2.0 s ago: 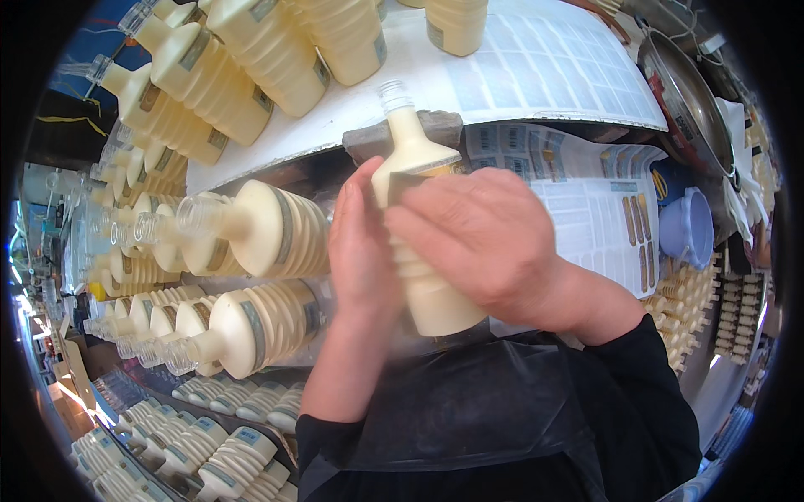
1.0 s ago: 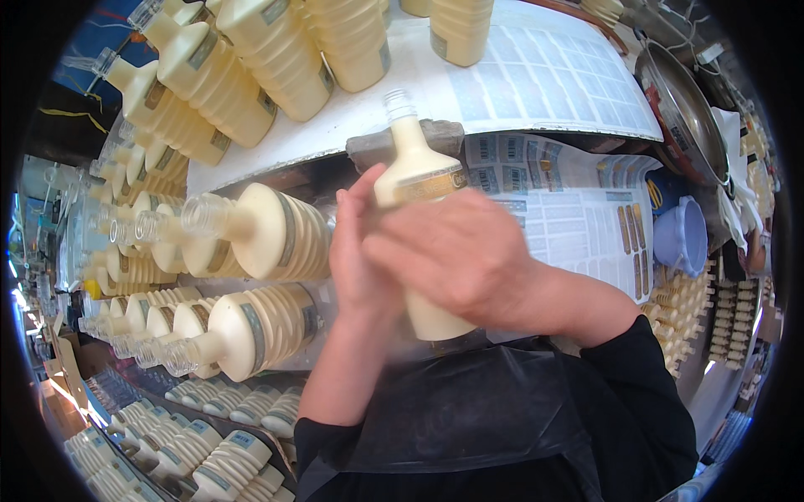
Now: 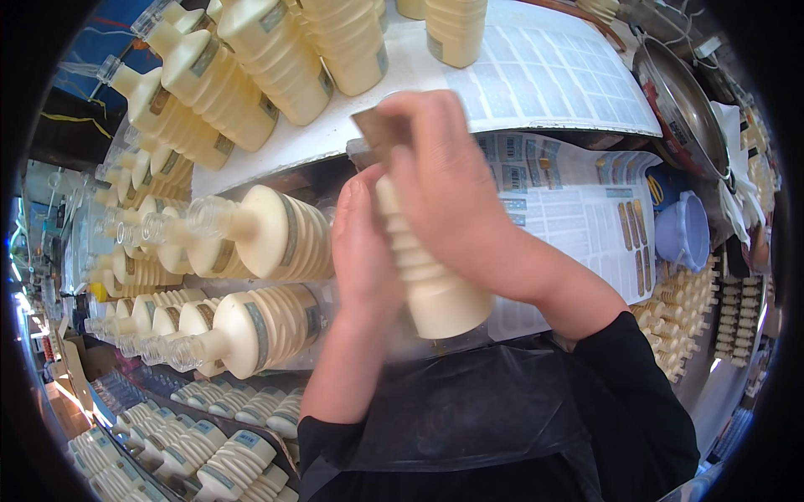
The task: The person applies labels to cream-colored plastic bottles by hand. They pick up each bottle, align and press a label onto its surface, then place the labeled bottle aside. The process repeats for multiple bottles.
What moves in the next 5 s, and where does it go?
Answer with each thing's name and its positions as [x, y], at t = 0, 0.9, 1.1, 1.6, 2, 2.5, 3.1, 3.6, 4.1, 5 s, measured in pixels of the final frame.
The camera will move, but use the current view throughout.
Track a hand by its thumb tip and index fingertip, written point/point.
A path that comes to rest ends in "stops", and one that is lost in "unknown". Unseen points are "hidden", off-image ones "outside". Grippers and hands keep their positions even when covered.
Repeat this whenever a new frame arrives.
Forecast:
cream ribbed bottle with gold label: [421, 245] [427, 237] [427, 235] [425, 234] [426, 236] [423, 236] [428, 229] [427, 241] [424, 229] [426, 229]
brown scraper card: [381, 132] [454, 136] [464, 134] [465, 133] [460, 164] [469, 173] [394, 232] [435, 186] [454, 190] [477, 184]
left hand: [352, 182]/[385, 166] [388, 175]/[386, 168] [377, 174]/[386, 166] [369, 183]/[379, 168] [370, 183]/[381, 168] [368, 196]/[383, 179] [358, 193]/[383, 167] [373, 206]/[368, 165] [442, 253]/[390, 185] [435, 251]/[362, 188]
right hand: [403, 155]/[396, 105] [466, 142]/[465, 109] [475, 141]/[478, 110] [474, 143]/[479, 108] [468, 166]/[470, 131] [479, 175]/[482, 143] [437, 257]/[414, 236] [456, 195]/[450, 162] [469, 177]/[474, 152] [481, 175]/[483, 146]

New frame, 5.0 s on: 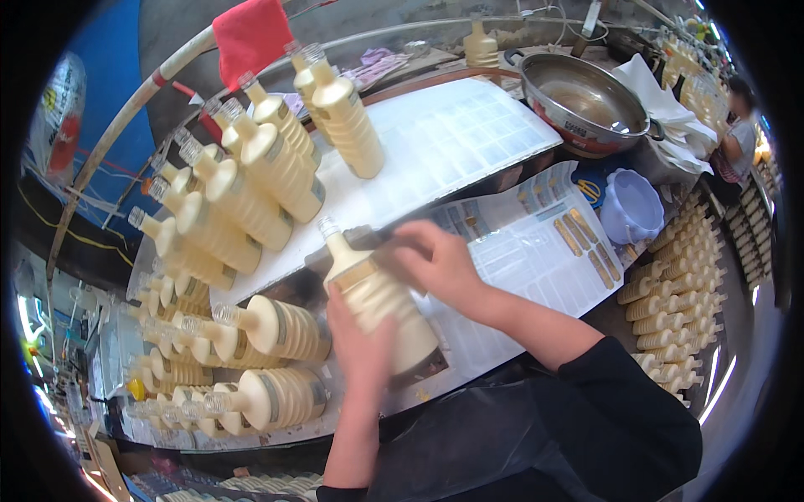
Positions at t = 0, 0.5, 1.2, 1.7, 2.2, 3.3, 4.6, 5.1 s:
brown scraper card: [400, 261] [473, 251] [530, 287] [489, 293] [525, 340] hidden [476, 379] [465, 367]
blue-gray label with gold square: hidden hidden hidden hidden hidden [533, 298] [400, 358] [399, 346]
left hand: [388, 319]/[327, 287] [379, 324]/[323, 296] [381, 336]/[334, 310] [392, 331]/[339, 311] [386, 337]/[335, 312] [377, 331]/[325, 313] [383, 369]/[374, 366] [381, 362]/[371, 361]
right hand: [399, 254]/[397, 233] [468, 234]/[459, 230] [515, 251]/[513, 232] [470, 257]/[456, 241] [518, 309]/[503, 278] [540, 345]/[538, 311] [428, 356]/[426, 357] [422, 335]/[430, 335]

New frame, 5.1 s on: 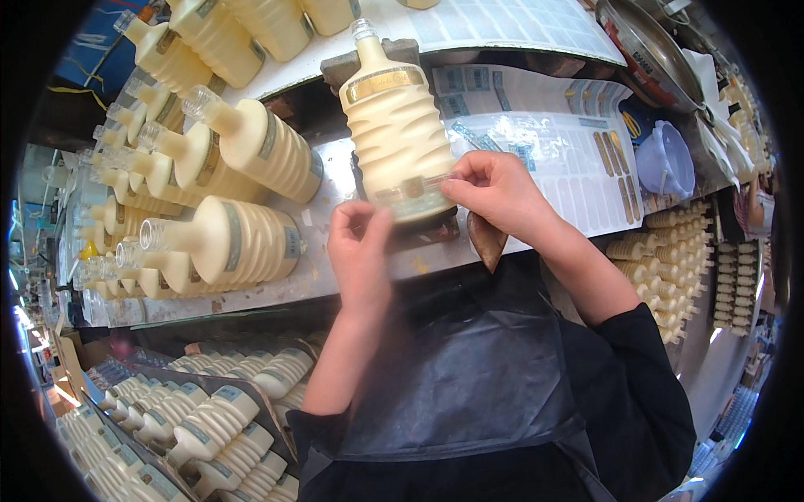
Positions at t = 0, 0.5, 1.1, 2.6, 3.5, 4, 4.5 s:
brown scraper card: [486, 240] [501, 217] [482, 234] [462, 172] [474, 188] [481, 191] [489, 194]
blue-gray label with gold square: [412, 195] [416, 197] [415, 196] [416, 198] [415, 195] [435, 186] [425, 190]
left hand: [385, 210]/[371, 207] [364, 201]/[359, 182] [393, 195]/[364, 176] [383, 194]/[364, 175] [381, 195]/[364, 174] [417, 213]/[373, 173] [413, 218]/[366, 173]
right hand: [445, 186]/[451, 191] [462, 165]/[458, 161] [437, 180]/[435, 166] [466, 170]/[457, 147] [480, 185]/[488, 156] [455, 231]/[446, 225] [476, 163]/[464, 158]

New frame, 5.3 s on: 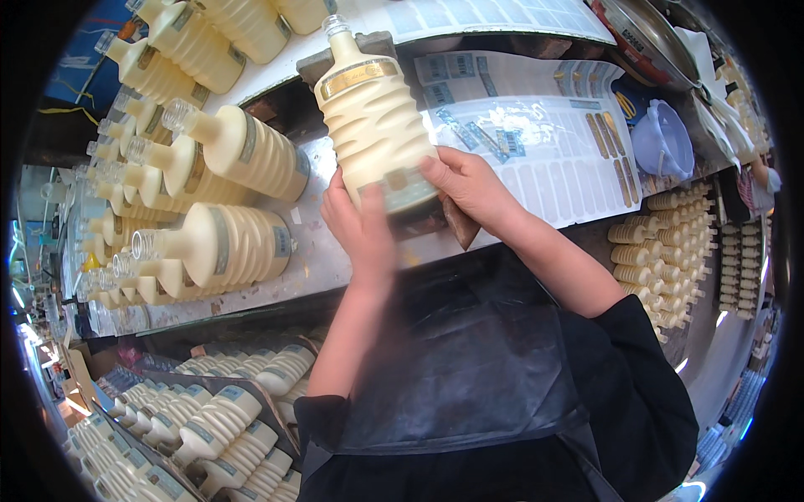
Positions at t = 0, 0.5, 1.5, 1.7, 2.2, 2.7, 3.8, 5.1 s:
brown scraper card: [460, 222] [470, 221] [457, 228] [473, 225] [468, 235] [465, 234] [434, 237] [429, 226]
left hand: [367, 183]/[344, 167] [334, 189]/[339, 166] [402, 187]/[327, 151] [389, 197]/[326, 157] [364, 193]/[339, 169] [352, 192]/[338, 166] [331, 191]/[327, 168] [400, 165]/[391, 154]
right hand: [422, 157]/[414, 165] [430, 162]/[415, 163] [417, 169]/[404, 158] [431, 169]/[414, 160] [444, 182]/[439, 170] [443, 179]/[437, 168] [422, 175]/[424, 168] [403, 178]/[413, 161]

